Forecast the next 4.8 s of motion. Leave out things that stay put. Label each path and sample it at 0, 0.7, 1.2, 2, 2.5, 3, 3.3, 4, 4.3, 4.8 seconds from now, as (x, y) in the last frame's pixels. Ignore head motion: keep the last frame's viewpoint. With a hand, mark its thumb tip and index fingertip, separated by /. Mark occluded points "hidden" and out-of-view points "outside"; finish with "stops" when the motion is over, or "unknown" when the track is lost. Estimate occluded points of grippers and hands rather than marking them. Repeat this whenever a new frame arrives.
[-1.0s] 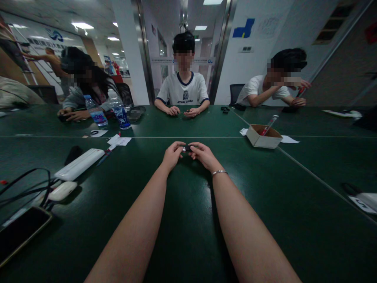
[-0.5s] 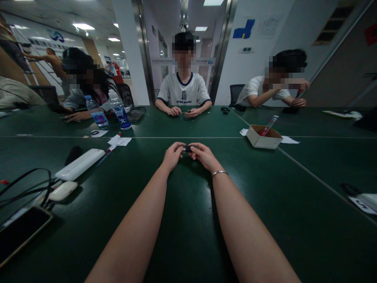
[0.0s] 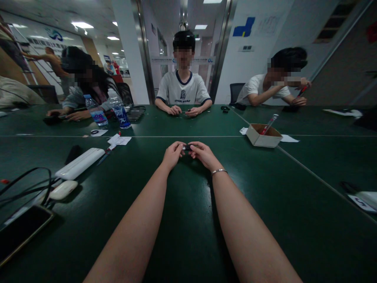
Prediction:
left hand: (182, 145)/(186, 146) (183, 147)/(186, 144) (182, 148)/(185, 144) (183, 146)/(185, 145) (183, 143)/(183, 147) (181, 141)/(181, 152) (179, 140)/(182, 151) (178, 142)/(176, 150) (177, 142)/(175, 152) (183, 142)/(181, 146)
right hand: (189, 147)/(188, 145) (189, 147)/(189, 145) (189, 147)/(188, 145) (189, 147)/(188, 145) (188, 148)/(188, 145) (188, 149)/(187, 146) (188, 148)/(187, 146) (184, 151)/(185, 147) (184, 154)/(185, 148) (187, 144)/(189, 150)

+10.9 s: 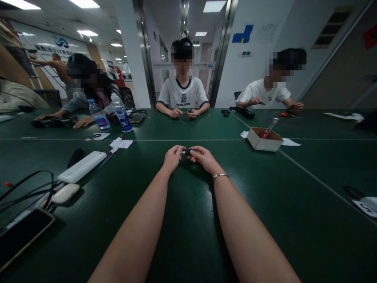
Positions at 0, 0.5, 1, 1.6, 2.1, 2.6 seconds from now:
left hand: (182, 147)/(186, 149) (182, 150)/(185, 146) (183, 148)/(182, 153) (182, 145)/(181, 159) stops

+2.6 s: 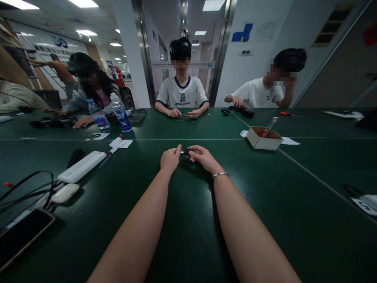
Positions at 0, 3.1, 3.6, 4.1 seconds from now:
small black USB drive with silver connector: (186, 152) (322, 224) (197, 157) (188, 154)
right hand: (187, 153)/(188, 149) (304, 214)/(291, 209) (195, 160)/(194, 160) (185, 156)/(185, 157)

